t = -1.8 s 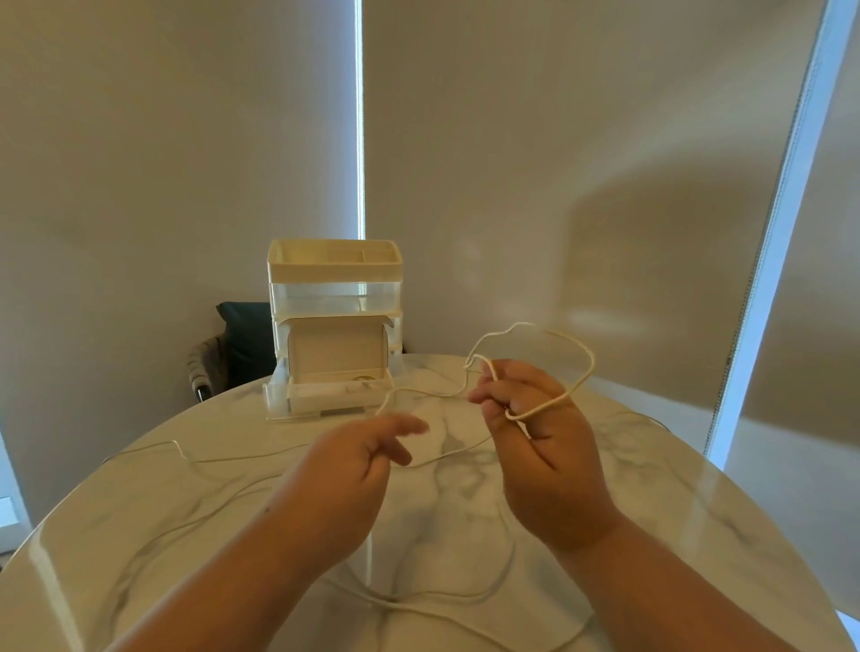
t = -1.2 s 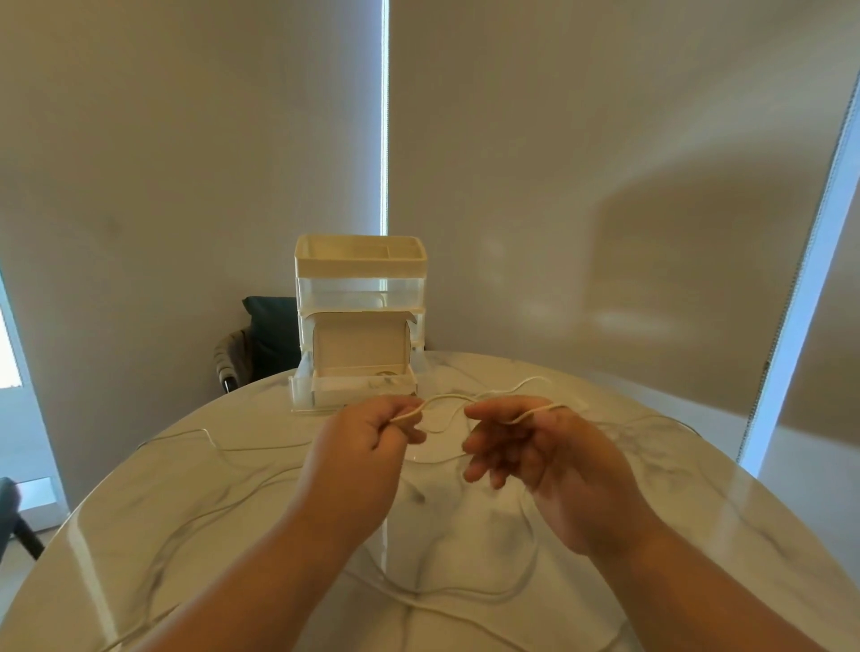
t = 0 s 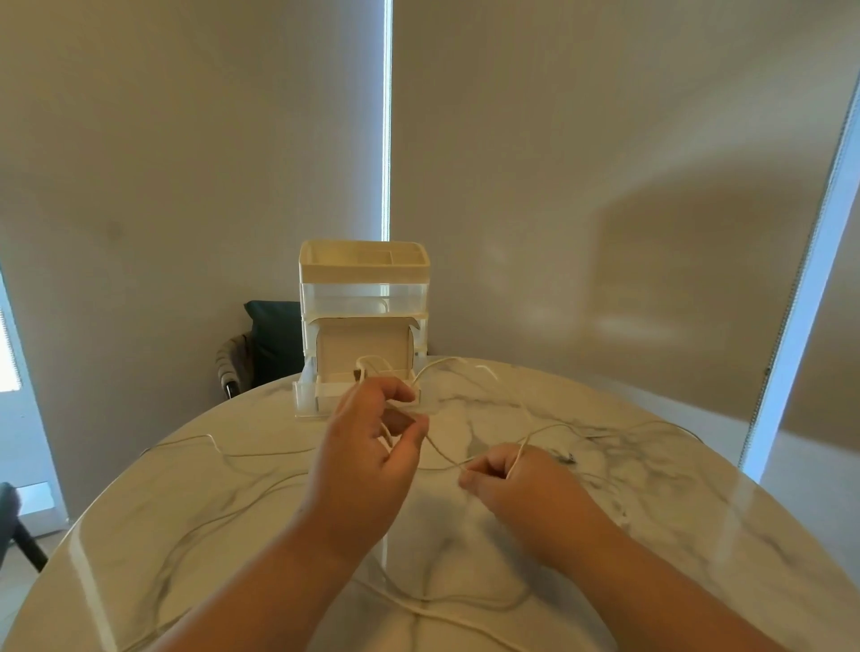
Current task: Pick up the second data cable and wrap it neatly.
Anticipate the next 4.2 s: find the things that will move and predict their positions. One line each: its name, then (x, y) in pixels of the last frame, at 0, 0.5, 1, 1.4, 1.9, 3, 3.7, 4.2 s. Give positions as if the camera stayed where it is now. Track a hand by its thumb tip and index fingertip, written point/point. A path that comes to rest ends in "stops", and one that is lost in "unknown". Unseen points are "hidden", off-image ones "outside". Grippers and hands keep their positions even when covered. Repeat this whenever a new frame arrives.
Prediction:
white USB data cable: (460, 359) (454, 336) (424, 310) (422, 393) (421, 404) (451, 427) (409, 462) (389, 428)
left hand: (421, 417)/(417, 397) (319, 379)/(351, 361) (347, 386)/(375, 374) (361, 427)/(406, 408) (412, 459)/(475, 417) (440, 436)/(446, 439) (397, 403)/(433, 400) (369, 380)/(406, 371)
right hand: (459, 474)/(460, 490) (510, 409)/(518, 429) (480, 344)/(506, 343) (512, 370)/(496, 364) (455, 425)/(436, 426) (459, 430)/(452, 426) (416, 485)/(427, 460) (414, 494)/(408, 500)

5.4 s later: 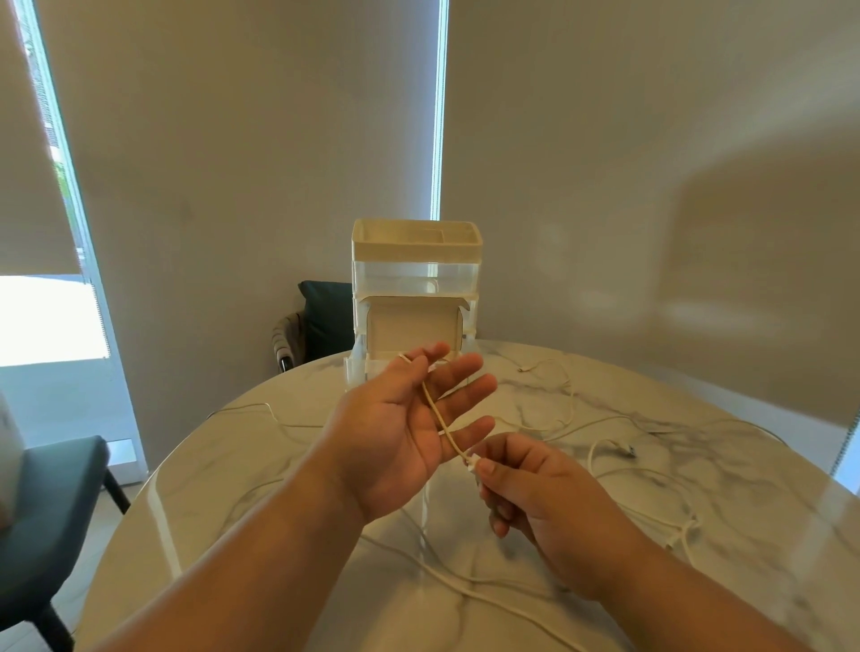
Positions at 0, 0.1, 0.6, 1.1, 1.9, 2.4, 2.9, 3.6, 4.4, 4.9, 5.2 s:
white USB data cable: (437, 414) (439, 413) (451, 416) (456, 445) (499, 385) (509, 397) (498, 405) (441, 449) (452, 434) (440, 411) (447, 407)
left hand: (423, 355)/(454, 348) (422, 354)/(457, 344) (426, 360)/(477, 361) (415, 350)/(431, 380) (478, 405)/(442, 434) (472, 422)/(483, 475) (466, 392)/(428, 425) (381, 356)/(375, 386) (396, 359)/(390, 382) (411, 349)/(433, 346) (419, 349)/(450, 342)
right hand: (474, 465)/(463, 473) (479, 460)/(470, 468) (479, 455)/(472, 461) (473, 462)/(469, 465) (517, 411)/(503, 429) (543, 390)/(534, 386) (501, 430)/(489, 452) (452, 476)/(430, 472) (468, 445)/(454, 456) (492, 424)/(469, 438) (498, 420)/(475, 432)

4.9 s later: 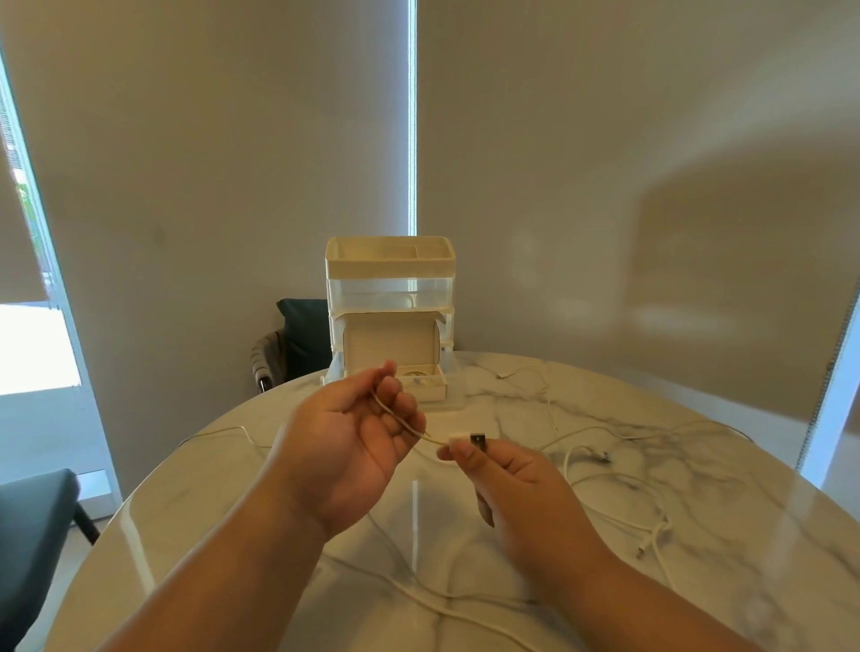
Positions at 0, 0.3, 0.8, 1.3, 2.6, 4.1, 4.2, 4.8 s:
white USB data cable: (410, 429) (417, 424) (420, 431) (422, 463) (457, 446) (471, 480) (471, 481) (468, 454)
left hand: (379, 368)/(400, 364) (387, 368)/(418, 360) (387, 375)/(416, 367) (356, 379)/(358, 377) (462, 461)/(495, 474) (479, 488)/(498, 507) (479, 488)/(499, 504) (456, 441)/(447, 474)
right hand: (461, 440)/(440, 455) (467, 435)/(445, 448) (469, 433)/(448, 448) (429, 487)/(416, 476) (445, 486)/(430, 470) (483, 459)/(472, 462) (480, 459)/(471, 463) (494, 438)/(498, 454)

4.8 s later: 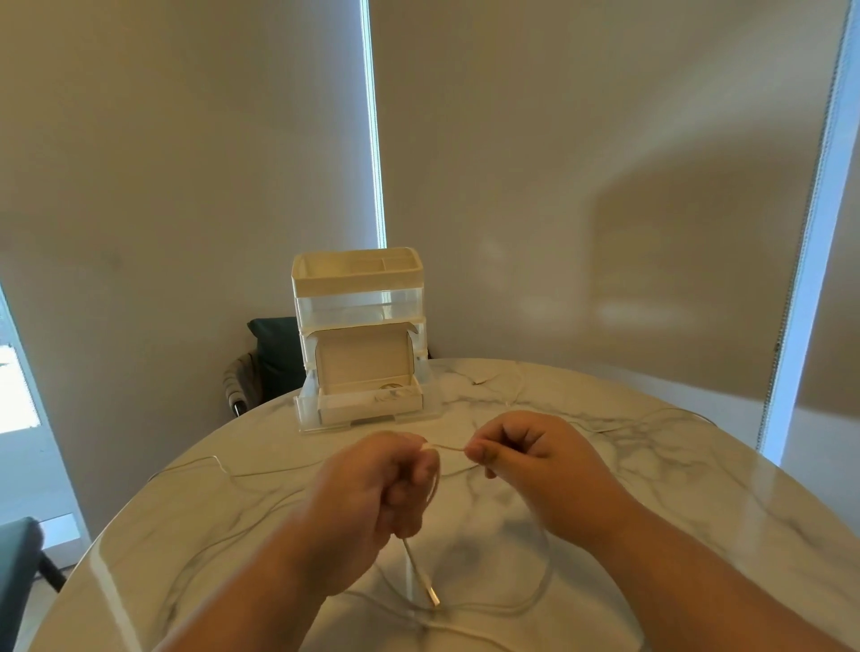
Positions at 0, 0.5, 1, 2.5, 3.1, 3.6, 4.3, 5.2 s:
white USB data cable: (438, 464) (381, 436) (368, 450) (430, 512) (430, 517) (440, 465) (426, 470) (383, 449)
left hand: (425, 451)/(417, 486) (339, 400)/(332, 418) (337, 398)/(354, 385) (434, 492)/(461, 506) (442, 495)/(464, 511) (442, 486)/(434, 516) (401, 412)/(379, 467) (350, 399)/(375, 381)
right hand: (463, 445)/(469, 460) (415, 489)/(391, 494) (411, 523)/(403, 522) (447, 468)/(442, 475) (451, 471)/(446, 469) (460, 451)/(451, 448) (453, 450)/(447, 491) (418, 517)/(395, 514)

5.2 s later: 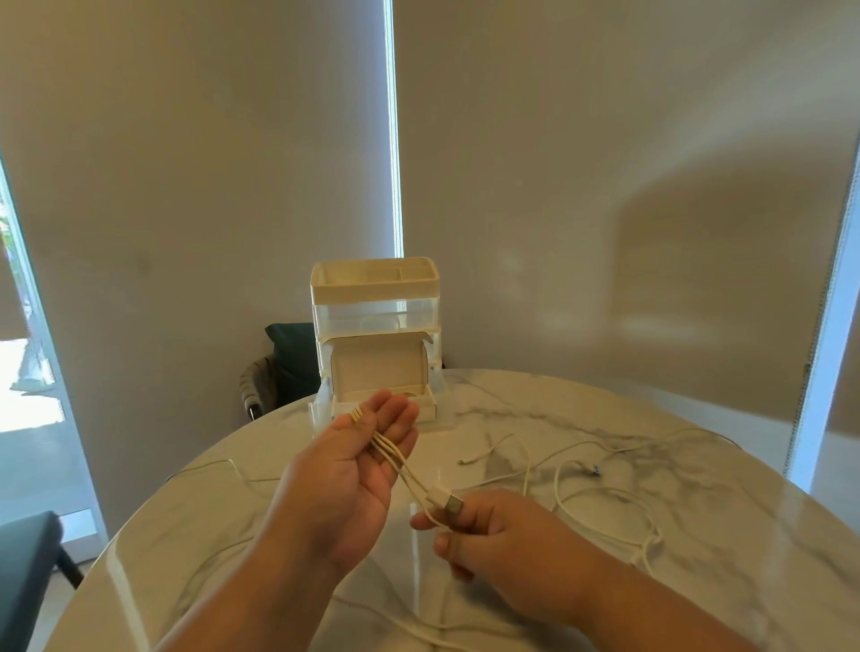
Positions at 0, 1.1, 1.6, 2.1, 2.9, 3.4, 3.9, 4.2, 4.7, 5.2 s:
white USB data cable: (398, 461) (395, 467) (386, 468) (434, 500) (452, 513) (448, 508) (438, 498) (443, 497) (446, 493) (420, 482)
left hand: (367, 409)/(392, 392) (393, 436)/(407, 420) (379, 433)/(398, 423) (451, 452)/(472, 518) (450, 522)/(480, 531) (423, 449)/(422, 517) (420, 452)/(399, 498) (430, 447)/(416, 497) (433, 443)/(424, 485) (396, 419)/(407, 416)
right hand: (431, 532)/(409, 528) (435, 505)/(440, 537) (424, 509)/(432, 535) (455, 491)/(440, 526) (472, 484)/(464, 473) (462, 471)/(455, 488) (450, 483)/(445, 474) (443, 485)/(444, 489) (455, 472)/(451, 494) (441, 524)/(406, 532)

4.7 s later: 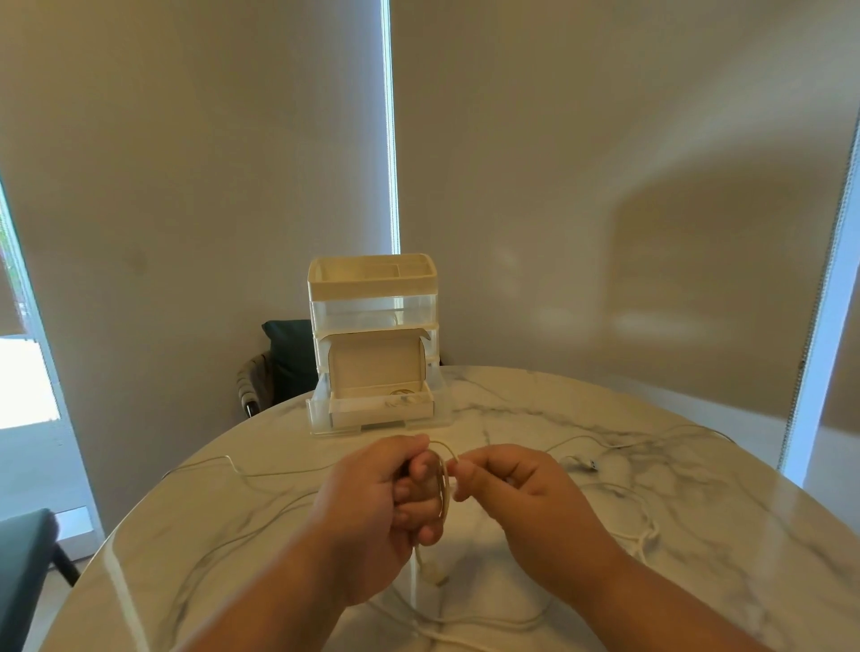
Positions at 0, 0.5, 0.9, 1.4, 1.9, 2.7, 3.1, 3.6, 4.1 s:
white USB data cable: (443, 487) (418, 477) (389, 453) (375, 452) (398, 460) (451, 493) (463, 479) (445, 454) (431, 461)
left hand: (431, 437)/(422, 479) (394, 413)/(404, 411) (366, 405)/(391, 389) (359, 419)/(375, 402) (387, 425)/(405, 408) (455, 455)/(492, 447) (437, 443)/(445, 434) (424, 440)/(438, 445) (396, 401)/(412, 418)
right hand: (453, 466)/(449, 488) (439, 518)/(404, 526) (425, 528)/(406, 528) (420, 514)/(403, 508) (424, 501)/(409, 496) (470, 444)/(437, 454) (443, 463)/(425, 478) (454, 461)/(447, 450) (398, 543)/(418, 512)

